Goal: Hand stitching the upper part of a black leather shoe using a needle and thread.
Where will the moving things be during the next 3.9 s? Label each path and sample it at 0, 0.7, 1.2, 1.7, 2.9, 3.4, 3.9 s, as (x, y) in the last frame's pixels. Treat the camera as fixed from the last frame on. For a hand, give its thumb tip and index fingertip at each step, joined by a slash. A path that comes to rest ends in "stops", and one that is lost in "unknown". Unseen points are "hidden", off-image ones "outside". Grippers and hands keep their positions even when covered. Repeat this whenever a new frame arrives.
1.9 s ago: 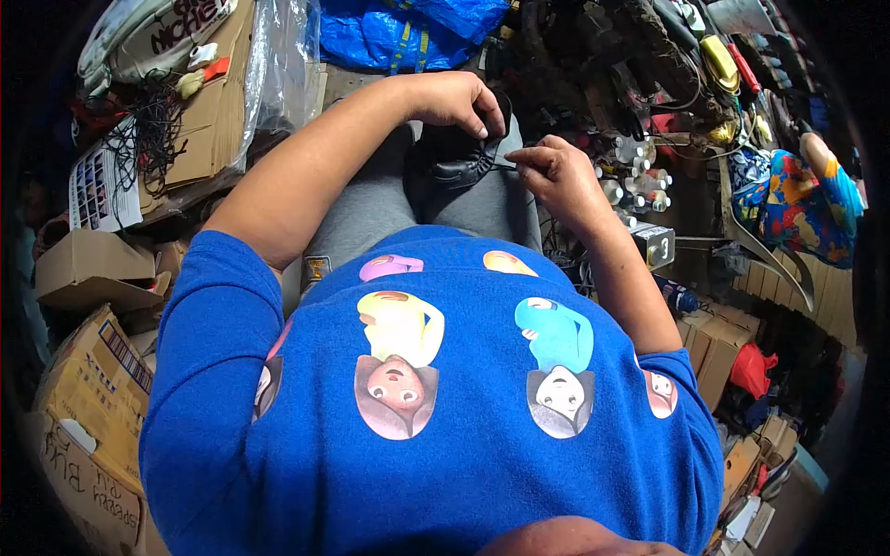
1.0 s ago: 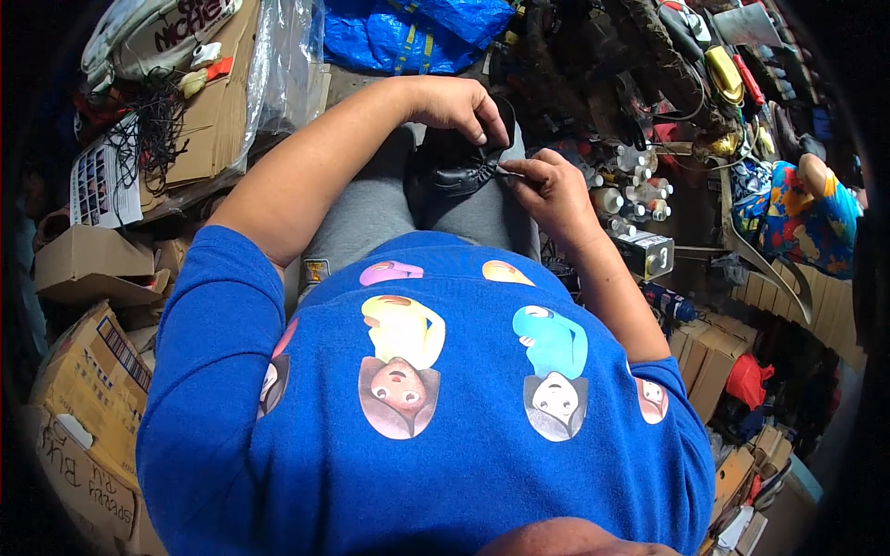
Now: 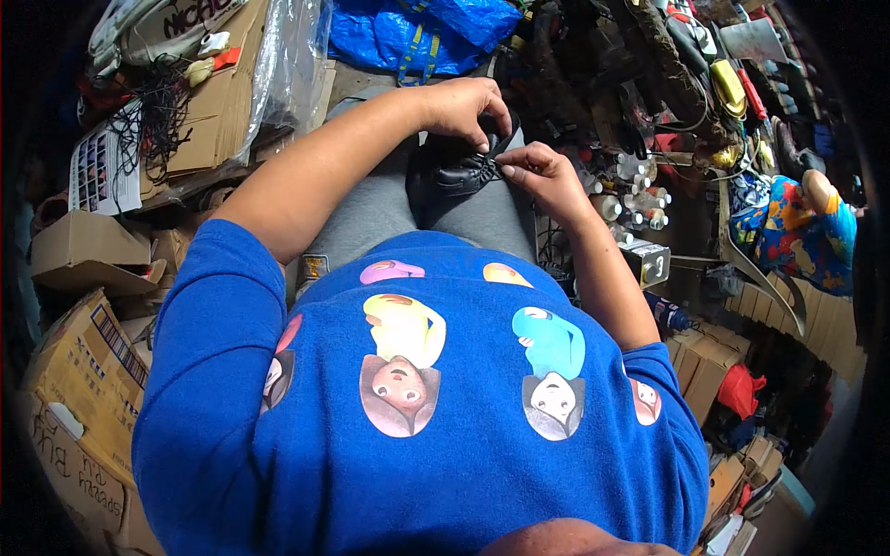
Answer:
black leather shoe: (462, 161) (468, 148) (469, 148) stops
metal sewing needle: (501, 168) (497, 169) (500, 170) (498, 166) (498, 170) (476, 158) (465, 153)
metal sewing needle: hidden (464, 150) (439, 143) (469, 151) (470, 156) (489, 162) (518, 170)
left hand: (475, 154)/(504, 138) (439, 152)/(448, 144) (417, 137)/(426, 129) (449, 149)/(465, 144) (452, 159)/(467, 152) (473, 164)/(471, 155) (459, 154)/(459, 145)
right hand: (503, 176)/(496, 162) (511, 189)/(499, 166) (518, 193)/(500, 169) (523, 180)/(503, 162) (507, 181)/(498, 160) (493, 165)/(495, 162) (515, 185)/(519, 181)

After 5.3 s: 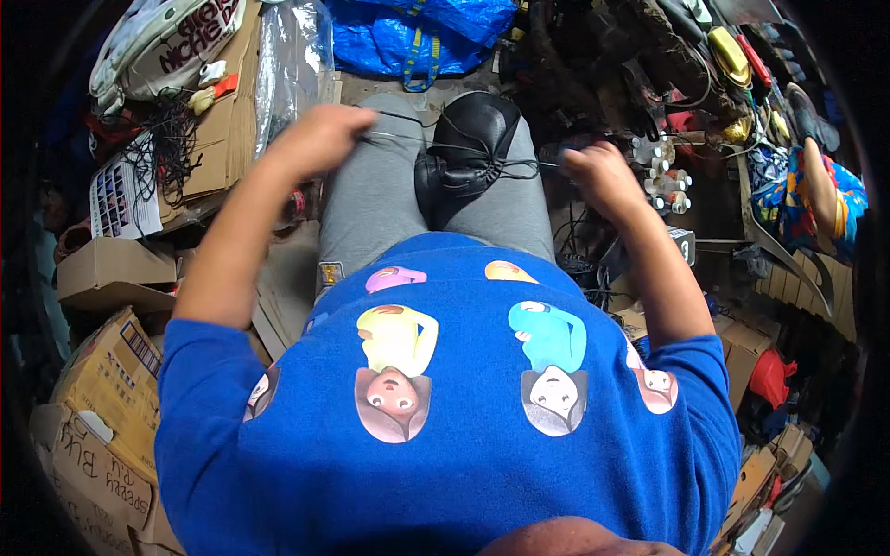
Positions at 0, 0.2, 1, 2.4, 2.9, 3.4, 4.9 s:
metal sewing needle: (549, 164) (588, 134) (705, 255) hidden (500, 161) hidden hidden
left hand: (361, 136)/(370, 128) (317, 108)/(321, 108) (97, 131)/(92, 116) (483, 149)/(499, 116) (482, 157)/(494, 146) (469, 157)/(497, 152) (396, 48)/(398, 85)
right hand: (572, 173)/(570, 170) (595, 142)/(591, 141) (707, 260)/(710, 251) (522, 157)/(518, 147) (510, 172)/(509, 158) (516, 176)/(505, 164) (590, 112)/(573, 129)

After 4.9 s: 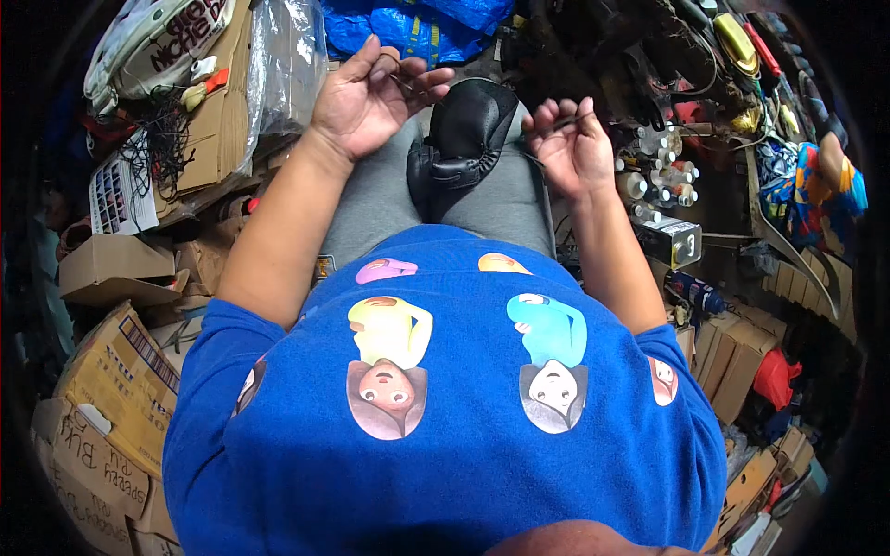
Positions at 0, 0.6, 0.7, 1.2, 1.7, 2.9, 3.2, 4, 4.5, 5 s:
black stitching thread: (506, 149) (504, 160) (505, 159) (507, 160) (509, 163) (503, 152) (503, 153) (525, 177) (499, 155) (522, 179)
left hand: (384, 34)/(386, 71) (348, 37)/(352, 65) (367, 47)/(371, 52) (505, 135)/(505, 95) (496, 128)/(505, 100) (492, 129)/(510, 121) (493, 130)/(509, 122) (482, 136)/(509, 108) (437, 134)/(459, 119) (448, 137)/(465, 128)
right hand: (592, 98)/(574, 115) (600, 181)/(592, 176) (605, 185)/(606, 164) (511, 170)/(523, 167) (536, 169)/(527, 151) (522, 166)/(510, 152) (519, 164)/(511, 151) (515, 152)/(505, 145) (520, 177)/(502, 153) (525, 161)/(505, 145)

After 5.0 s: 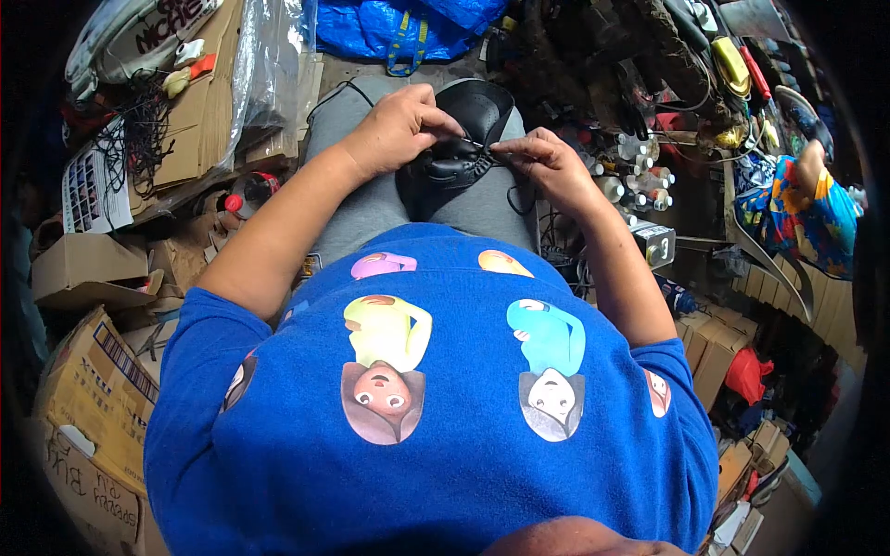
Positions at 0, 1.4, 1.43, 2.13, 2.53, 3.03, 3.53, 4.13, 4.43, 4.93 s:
black leather shoe: (462, 140) (458, 140) (459, 140) (458, 138) (467, 139) (469, 137) (476, 133) (477, 131) (463, 135) (455, 137)
metal sewing needle: (467, 140) (462, 139) (463, 140) (500, 148) (516, 149) (530, 157) (535, 175) hidden hidden hidden
metal sewing needle: (495, 156) (490, 154) (491, 154) (461, 141) hidden hidden hidden hidden hidden hidden
black stitching thread: (512, 183) (508, 188) (509, 189) (510, 180) (511, 170) (508, 162) (517, 187) (505, 167) (497, 165) (489, 158)
left hand: (440, 138)/(459, 130) (450, 144)/(468, 130) (453, 143)/(469, 129) (445, 145)/(437, 140) (455, 142)/(457, 135) (459, 141)/(459, 133) (492, 163)/(456, 141) (480, 162)/(455, 139) (453, 139)/(456, 131) (300, 123)/(307, 116)
right hand: (515, 165)/(497, 149) (498, 165)/(490, 145) (496, 163)/(489, 144) (512, 156)/(511, 152) (527, 189)/(530, 186) (528, 183)/(531, 166) (541, 186)/(538, 183) (549, 154)/(552, 147) (525, 154)/(526, 151) (541, 166)/(538, 164)

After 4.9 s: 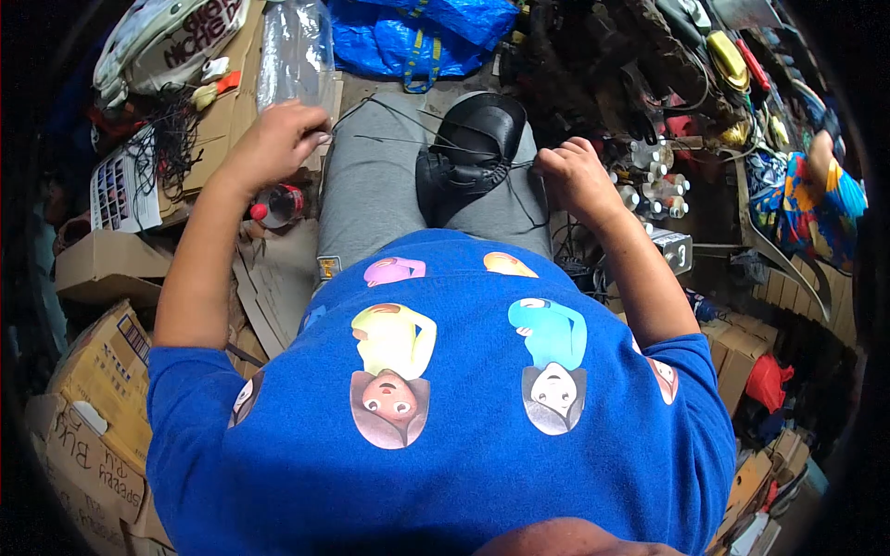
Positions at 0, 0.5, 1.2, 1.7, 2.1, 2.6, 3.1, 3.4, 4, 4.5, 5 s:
metal sewing needle: hidden hidden (569, 216) (664, 231) (703, 239) hidden hidden hidden (503, 161) hidden hidden
metal sewing needle: hidden (384, 61) (424, 130) (448, 174) hidden hidden hidden hidden hidden hidden hidden
black stitching thread: (498, 167) (500, 168) (514, 172) (506, 175) (499, 161) (508, 172) (504, 165) (517, 164) (504, 165) (496, 158) (498, 159)
left hand: (320, 137)/(327, 130) (345, 34)/(365, 38) (498, 136)/(487, 118) (432, 172)/(423, 160) unknown
right hand: (549, 174)/(546, 172) (539, 170)/(535, 169) (576, 202)/(576, 199) (540, 160)/(532, 154) (715, 244)/(717, 240) (531, 181)/(536, 171) (623, 191)/(621, 188) (534, 155)/(532, 145) (512, 173)/(509, 161) (522, 168)/(507, 162) (519, 164)/(510, 158)

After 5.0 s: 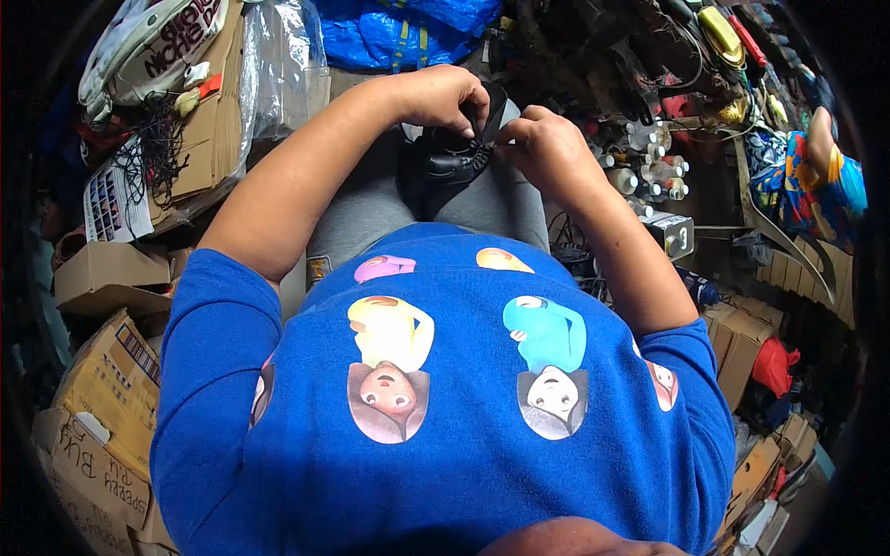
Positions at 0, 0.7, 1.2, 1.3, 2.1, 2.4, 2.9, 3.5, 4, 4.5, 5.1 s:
black leather shoe: (453, 147) (462, 134) (463, 132) (465, 132) (454, 139) (454, 139) (473, 133) (461, 133) (461, 143) (449, 139) (452, 141)
metal sewing needle: hidden hidden hidden hidden hidden hidden hidden hidden hidden (529, 140) (497, 149)
black stitching thread: (488, 145) (499, 153) (504, 141) (506, 150) (492, 149) (502, 153) (517, 157) (513, 156) (493, 150) (503, 165) (492, 151)
left hand: (464, 137)/(475, 125) (424, 144)/(438, 123) (436, 146)/(441, 134) (442, 143)/(439, 138) (381, 48)/(373, 79) (333, 82)/(340, 92) (456, 182)/(464, 147) (455, 141)/(461, 114) (492, 129)/(489, 104) (487, 126)/(479, 107) (469, 129)/(490, 127)
right hand: (510, 148)/(501, 143) (506, 161)/(509, 153) (578, 100)/(564, 116) (572, 107)/(565, 136) (600, 148)/(597, 183) (603, 185)/(597, 185) (506, 125)/(505, 103) (601, 161)/(602, 163) (502, 161)/(521, 159) (542, 171)/(553, 179) (522, 156)/(509, 143)

